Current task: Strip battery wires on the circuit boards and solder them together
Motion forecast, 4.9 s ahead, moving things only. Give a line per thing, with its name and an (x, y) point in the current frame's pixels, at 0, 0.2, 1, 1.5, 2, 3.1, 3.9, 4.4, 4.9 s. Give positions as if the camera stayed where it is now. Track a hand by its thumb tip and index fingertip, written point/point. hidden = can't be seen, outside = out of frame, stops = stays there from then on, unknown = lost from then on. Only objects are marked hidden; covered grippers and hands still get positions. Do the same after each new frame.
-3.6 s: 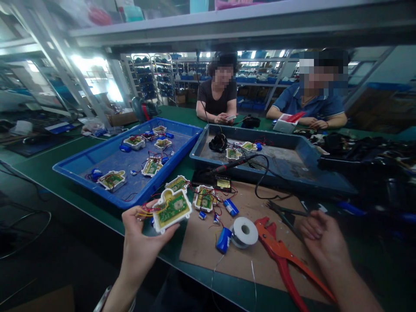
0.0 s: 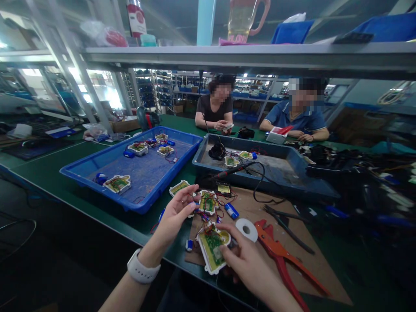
circuit board in white housing with wired battery: (213, 248) (206, 250) (197, 248) (202, 245) (199, 244) (195, 238) (198, 236) (199, 239) (199, 241)
left hand: (196, 202)/(196, 186) (196, 200)/(194, 185) (199, 254)/(197, 215) (202, 250)/(202, 211) (190, 239)/(193, 222) (219, 240)/(224, 241) (223, 240)/(220, 242) (221, 241)/(218, 246) (217, 239)/(213, 244)
right hand: (222, 246)/(215, 227) (217, 247)/(210, 239) (209, 241)/(206, 243) (228, 231)/(226, 237) (235, 225)/(232, 220) (223, 240)/(223, 242) (223, 236)/(219, 238) (219, 236)/(217, 240) (222, 240)/(217, 236)

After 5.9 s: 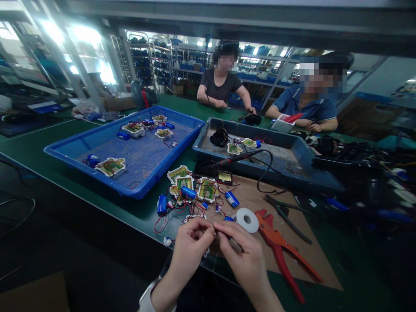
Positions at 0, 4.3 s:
orange wire stripper: (274, 238) (319, 251)
left hand: (217, 230)/(214, 234) (195, 223)/(198, 222)
right hand: (222, 233)/(213, 228) (306, 264)/(293, 249)

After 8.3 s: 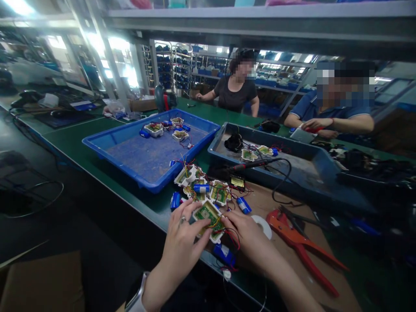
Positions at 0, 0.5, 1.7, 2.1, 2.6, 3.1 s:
circuit board in white housing with wired battery: (209, 219) (211, 227) (215, 240) (215, 242) (216, 240) (217, 238)
left hand: (207, 229)/(212, 223) (208, 226)/(213, 228) (208, 221)/(208, 232) (208, 220)/(209, 235) (210, 230)/(212, 234) (216, 239)/(219, 248)
right hand: (222, 216)/(220, 227) (215, 219)/(212, 223) (215, 259)/(215, 248) (217, 264)/(217, 254) (218, 260)/(218, 255) (224, 266)/(224, 259)

